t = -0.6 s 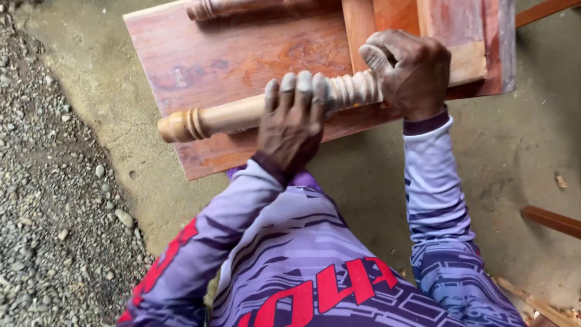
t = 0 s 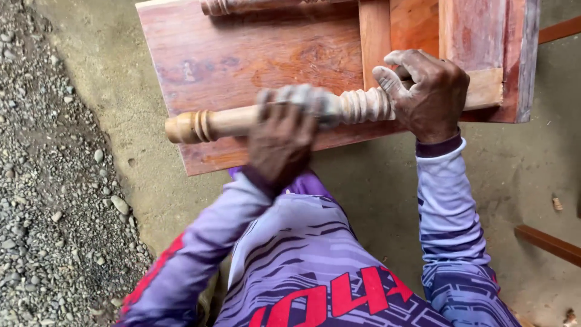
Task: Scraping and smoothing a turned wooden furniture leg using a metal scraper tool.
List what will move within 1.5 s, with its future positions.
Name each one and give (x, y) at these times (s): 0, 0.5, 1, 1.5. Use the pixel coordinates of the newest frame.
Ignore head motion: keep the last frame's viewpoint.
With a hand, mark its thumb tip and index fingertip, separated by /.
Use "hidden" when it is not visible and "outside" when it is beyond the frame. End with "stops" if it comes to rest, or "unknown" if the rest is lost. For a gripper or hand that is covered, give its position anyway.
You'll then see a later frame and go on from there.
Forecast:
small grey scraper: (325, 107) (318, 114) (340, 143) (346, 134)
left hand: (311, 122)/(313, 91) (304, 121)/(315, 92) (328, 141)/(335, 125) (349, 134)/(340, 130)
right hand: (376, 72)/(392, 66) (371, 73)/(390, 63) (456, 85)/(508, 35) (346, 127)/(355, 120)

